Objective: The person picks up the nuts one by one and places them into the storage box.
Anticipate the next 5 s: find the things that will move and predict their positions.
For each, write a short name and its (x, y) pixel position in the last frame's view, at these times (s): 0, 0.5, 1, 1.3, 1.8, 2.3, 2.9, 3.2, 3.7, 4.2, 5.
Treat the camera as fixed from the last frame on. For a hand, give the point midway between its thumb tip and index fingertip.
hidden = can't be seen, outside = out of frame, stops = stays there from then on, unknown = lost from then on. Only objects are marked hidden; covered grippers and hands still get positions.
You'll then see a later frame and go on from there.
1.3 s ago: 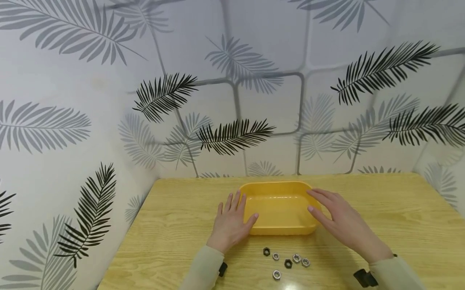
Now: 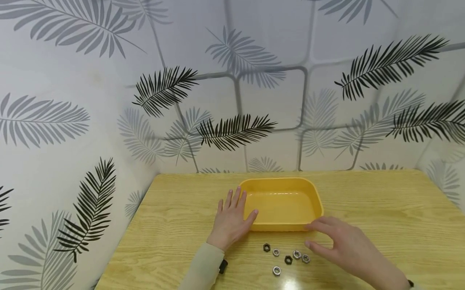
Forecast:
silver hex nut: (306, 259) (306, 259) (306, 259) (306, 259) (306, 259) (305, 257) (308, 258) (308, 259) (307, 257) (310, 253) (313, 239)
right hand: (299, 230) (298, 237) (299, 243) (297, 245) (294, 249) (293, 249) (301, 251) (302, 252) (302, 251) (304, 246) (306, 234)

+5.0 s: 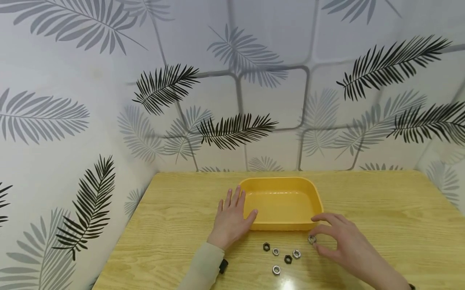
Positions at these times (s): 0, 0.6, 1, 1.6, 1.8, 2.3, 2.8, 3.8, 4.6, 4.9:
silver hex nut: (312, 239) (311, 227) (310, 218) (307, 208) (305, 206) (301, 203) (296, 199) (286, 196) (281, 199) (280, 203)
right hand: (305, 234) (305, 222) (305, 215) (302, 205) (300, 202) (296, 199) (291, 195) (282, 193) (278, 195) (276, 197)

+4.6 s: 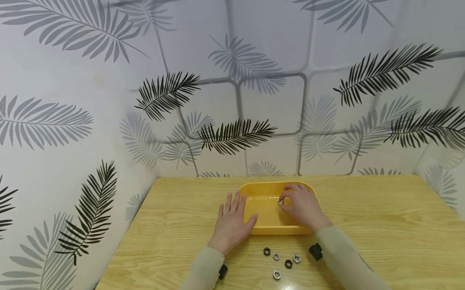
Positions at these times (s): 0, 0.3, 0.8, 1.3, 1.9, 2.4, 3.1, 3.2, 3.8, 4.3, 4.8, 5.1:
right hand: (278, 199) (276, 201) (277, 199) (280, 197) (285, 200) (282, 209) (278, 229) (277, 233) (273, 246) (271, 257) (271, 265) (271, 266)

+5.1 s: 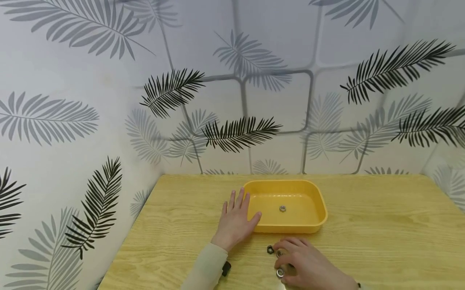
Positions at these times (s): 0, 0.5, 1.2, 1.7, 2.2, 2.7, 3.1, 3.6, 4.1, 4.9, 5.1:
silver hex nut: (280, 272) (281, 273) (279, 272) (282, 265) (287, 257) (289, 248) (288, 241) (289, 234) (288, 226) (291, 212) (291, 208)
right hand: (275, 264) (276, 265) (274, 263) (278, 256) (282, 249) (284, 242) (284, 235) (285, 230) (285, 223) (288, 208) (288, 204)

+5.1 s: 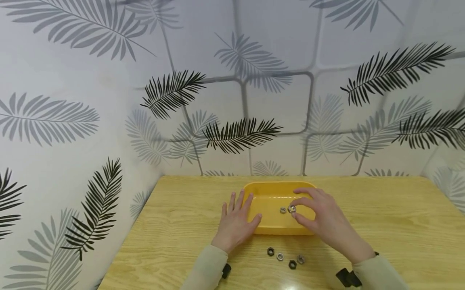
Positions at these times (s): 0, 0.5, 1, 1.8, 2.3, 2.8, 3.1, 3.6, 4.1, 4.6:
silver hex nut: (292, 209) (291, 204) (291, 200) (294, 199) (295, 200) (293, 204) (294, 208) stops
right hand: (288, 206) (288, 200) (288, 197) (290, 197) (291, 197) (290, 200) (289, 202) (288, 201) (288, 202) (288, 206)

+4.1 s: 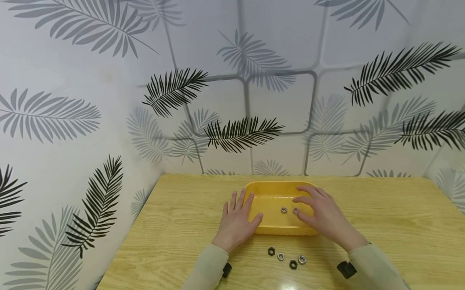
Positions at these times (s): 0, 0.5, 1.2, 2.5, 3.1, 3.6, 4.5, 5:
right hand: (289, 202) (290, 205) (292, 220) (295, 246) (297, 250) (296, 253) (295, 256) (292, 257)

